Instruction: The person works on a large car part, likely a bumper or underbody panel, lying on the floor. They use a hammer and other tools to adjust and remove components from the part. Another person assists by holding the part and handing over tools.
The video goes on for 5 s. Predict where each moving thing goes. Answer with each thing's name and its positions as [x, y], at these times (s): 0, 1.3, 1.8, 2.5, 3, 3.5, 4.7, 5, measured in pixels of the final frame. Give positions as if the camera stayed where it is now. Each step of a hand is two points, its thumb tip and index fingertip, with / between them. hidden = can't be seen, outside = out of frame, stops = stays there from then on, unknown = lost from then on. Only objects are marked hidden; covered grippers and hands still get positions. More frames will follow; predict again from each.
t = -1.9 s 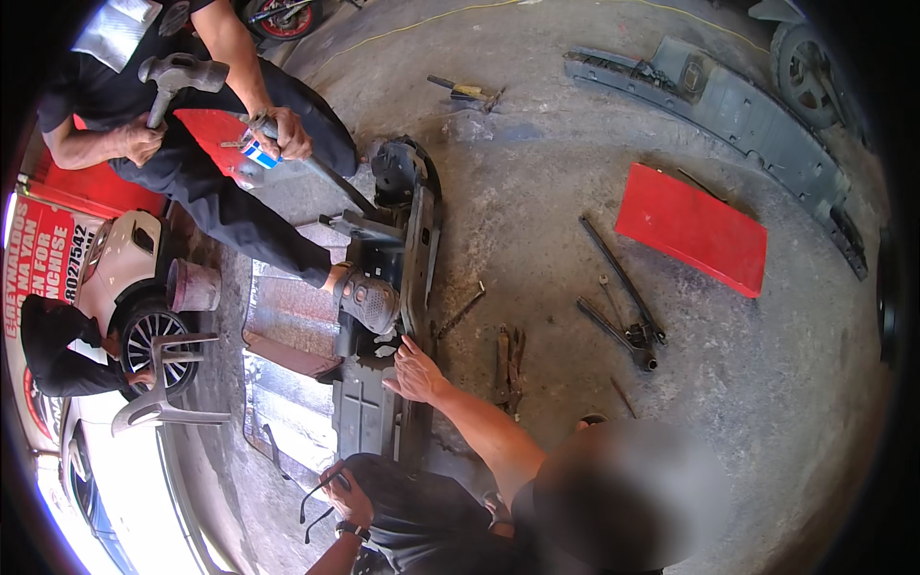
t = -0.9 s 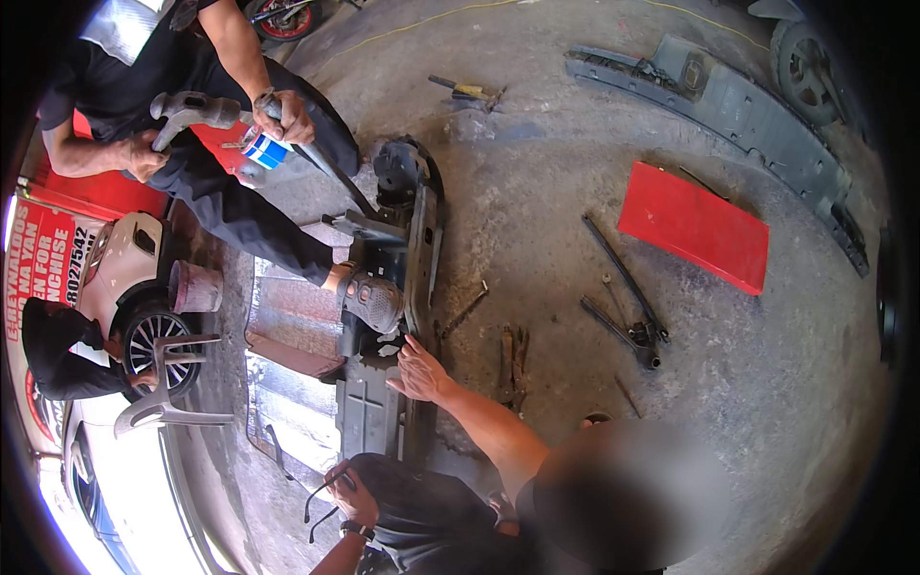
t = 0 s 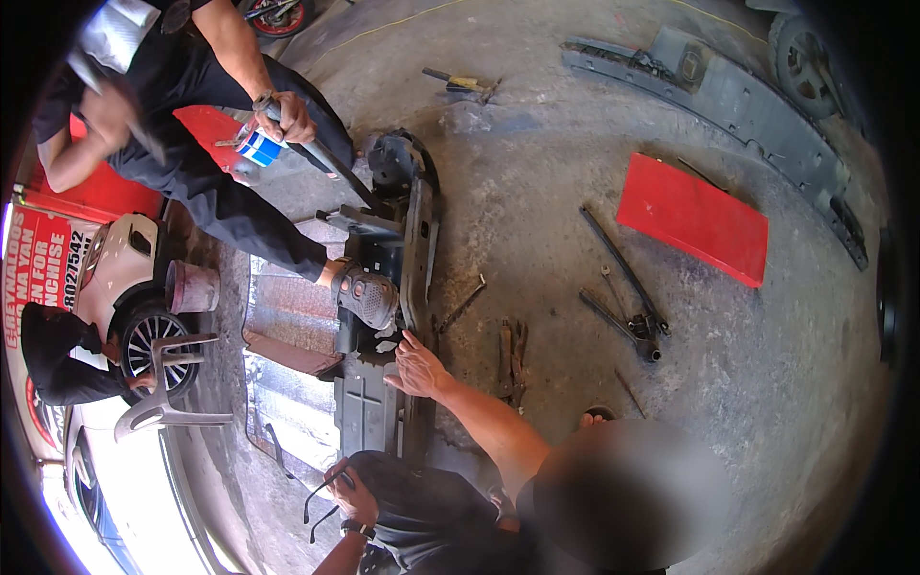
black-framed glasses: [331, 493] [334, 498] [332, 497] [309, 471] [211, 544] [234, 541] [338, 487] [364, 458]
large gray metal bumper: [374, 408] [369, 416] [362, 418] [363, 416] [371, 413] [370, 415] [359, 427] [364, 431]
left hand: [349, 470]/[346, 463] [355, 473]/[350, 464] [353, 473]/[350, 464] [340, 465]/[336, 468] [252, 522]/[252, 513] [244, 531]/[237, 517] [364, 465]/[356, 466] [374, 448]/[364, 450]

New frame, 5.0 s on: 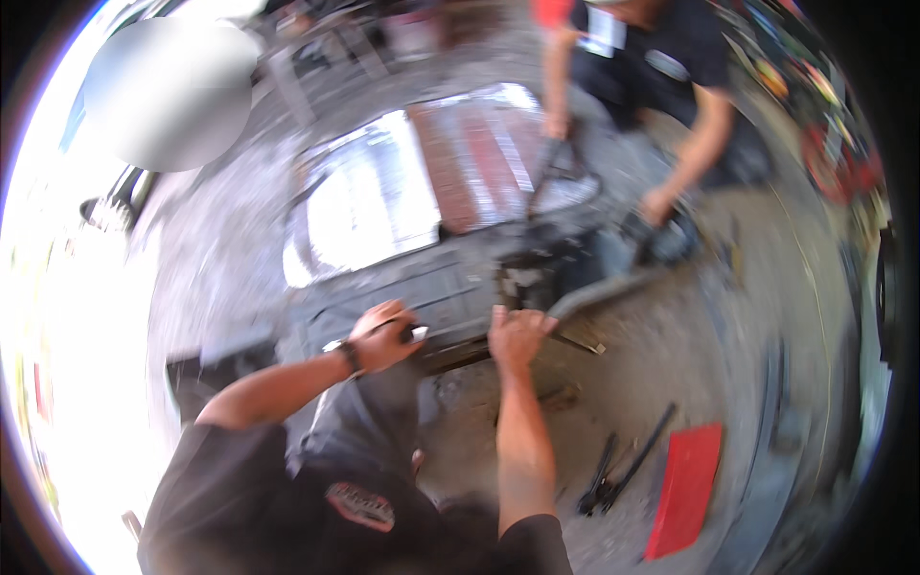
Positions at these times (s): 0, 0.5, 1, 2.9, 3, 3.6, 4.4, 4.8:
black-framed glasses: [402, 332] [433, 339] [342, 427] [350, 381] [358, 384] [316, 400] [325, 454] [333, 485]
large gray metal bumper: [410, 302] [385, 322] [386, 318] [387, 322] [387, 322] [403, 323] [436, 318] [441, 326]
left hand: [422, 338]/[410, 327] [445, 343]/[432, 334] [388, 425]/[367, 395] [382, 395]/[366, 368] [387, 399]/[370, 371] [362, 399]/[347, 379] [318, 472]/[288, 462] [356, 461]/[342, 454]
right hand: [500, 310]/[517, 315] [510, 315]/[530, 321] [503, 314]/[520, 322] [495, 317]/[514, 320] [497, 317]/[516, 321] [496, 310]/[512, 318] [480, 311]/[487, 317] [490, 309]/[494, 316]

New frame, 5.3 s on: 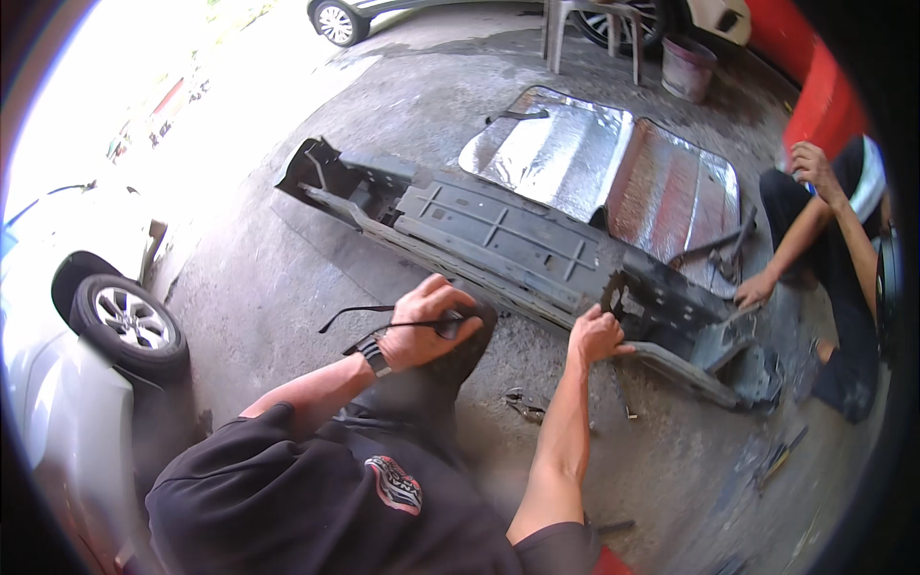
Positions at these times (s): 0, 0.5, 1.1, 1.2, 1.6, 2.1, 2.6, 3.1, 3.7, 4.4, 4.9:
black-framed glasses: [424, 322] [366, 252] [410, 216] [405, 213] [398, 222] [390, 222] [387, 223] [389, 222] [382, 217] [393, 100] [350, 141]
large gray metal bumper: [500, 237] [516, 248] [464, 223] [466, 222] [472, 224] [471, 224] [463, 225] [464, 222] [507, 249] [515, 235] [526, 241]
left hand: [475, 321]/[470, 304] [371, 252]/[368, 251] [409, 207]/[405, 205] [408, 207]/[402, 207] [405, 214]/[405, 213] [402, 216]/[402, 209] [396, 220]/[399, 208] [395, 219]/[397, 209] [396, 218]/[403, 209] [411, 161]/[423, 158] [387, 202]/[395, 201]
right hand: [601, 306]/[604, 320] [617, 319]/[622, 330] [531, 246]/[551, 248] [535, 246]/[559, 250] [528, 249]/[554, 252] [522, 255]/[549, 254] [517, 255]/[544, 251] [515, 255]/[542, 249] [501, 244]/[534, 244] [541, 262]/[575, 265] [586, 279]/[619, 299]

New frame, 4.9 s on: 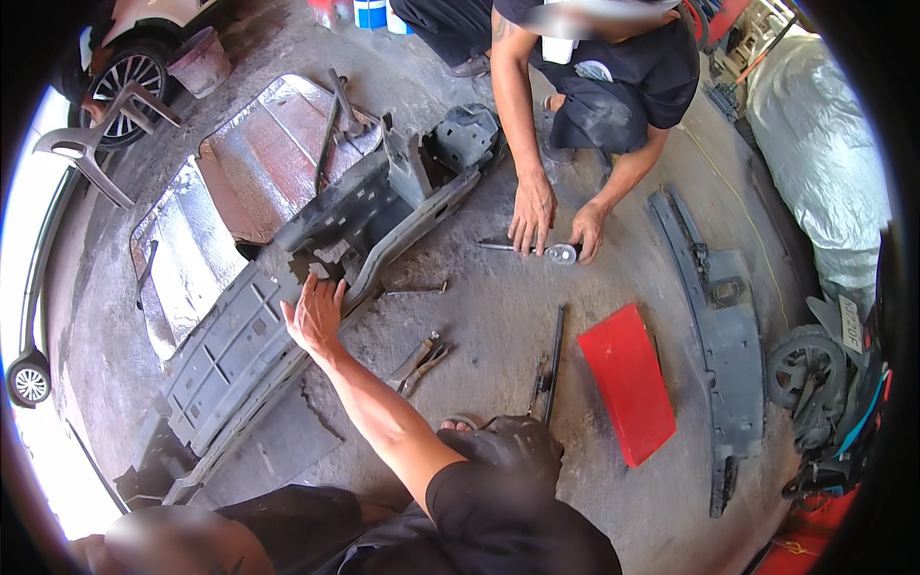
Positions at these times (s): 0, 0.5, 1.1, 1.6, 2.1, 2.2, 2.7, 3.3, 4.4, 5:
black-framed glasses: [108, 496] [121, 502] [180, 398] [189, 405] [204, 397] [203, 394] [202, 395] [200, 391] stops
large gray metal bumper: [230, 352] [233, 354] [244, 342] [246, 345] [236, 345] [234, 343] [235, 342] [236, 335] [245, 334] [243, 340]
left hand: [159, 487]/[161, 477] [165, 496]/[168, 488] [206, 391]/[205, 411] [216, 411]/[211, 399] [229, 414]/[217, 397] [228, 414]/[217, 397] [223, 411]/[217, 396] [220, 408]/[216, 396] stops
right hand: [284, 303]/[315, 274] [287, 300]/[322, 290] [296, 305]/[325, 303] [310, 307]/[320, 305] [307, 310]/[326, 303] [308, 310]/[327, 304] [307, 309]/[326, 304] [311, 306]/[323, 302] stops

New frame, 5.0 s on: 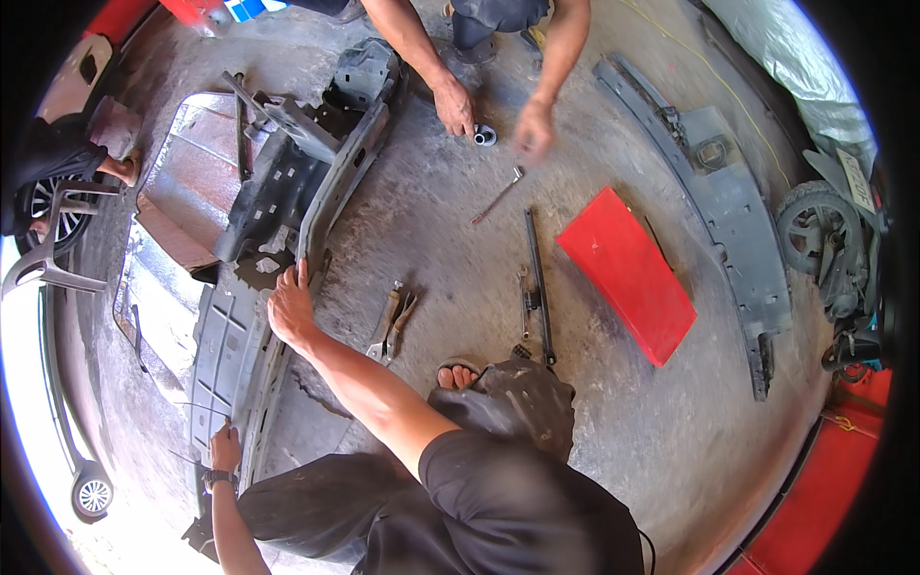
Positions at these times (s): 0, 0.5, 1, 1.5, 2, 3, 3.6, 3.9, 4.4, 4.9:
black-framed glasses: [211, 427] [213, 426] [210, 425] [219, 428] [224, 419] [229, 420] [231, 418] [224, 414] [217, 422] [219, 423]
large gray metal bumper: [230, 359] [235, 361] [234, 359] [220, 367] [226, 371] [219, 374] [228, 371] [219, 375] [234, 352] [238, 352]

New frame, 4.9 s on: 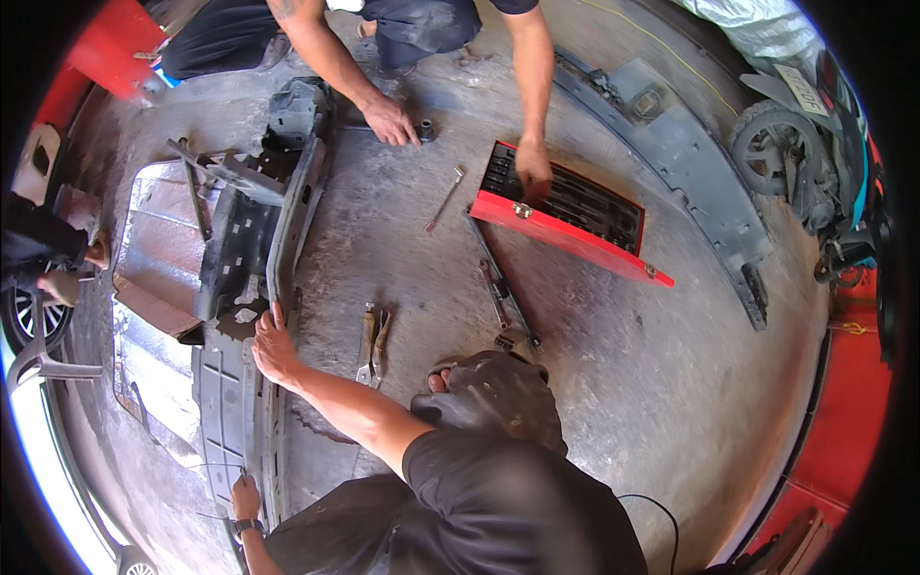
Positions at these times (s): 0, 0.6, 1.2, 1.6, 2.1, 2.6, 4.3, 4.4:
large gray metal bumper: [234, 402] [225, 413] [227, 410] [226, 408] [228, 403] [225, 407] [241, 422] [240, 422]
right hand: [257, 344]/[262, 336] [258, 346]/[266, 333] [258, 346]/[266, 334] [256, 346]/[266, 333] [255, 346]/[263, 337] [256, 347]/[259, 332] [328, 232]/[324, 238] [327, 233]/[324, 238]

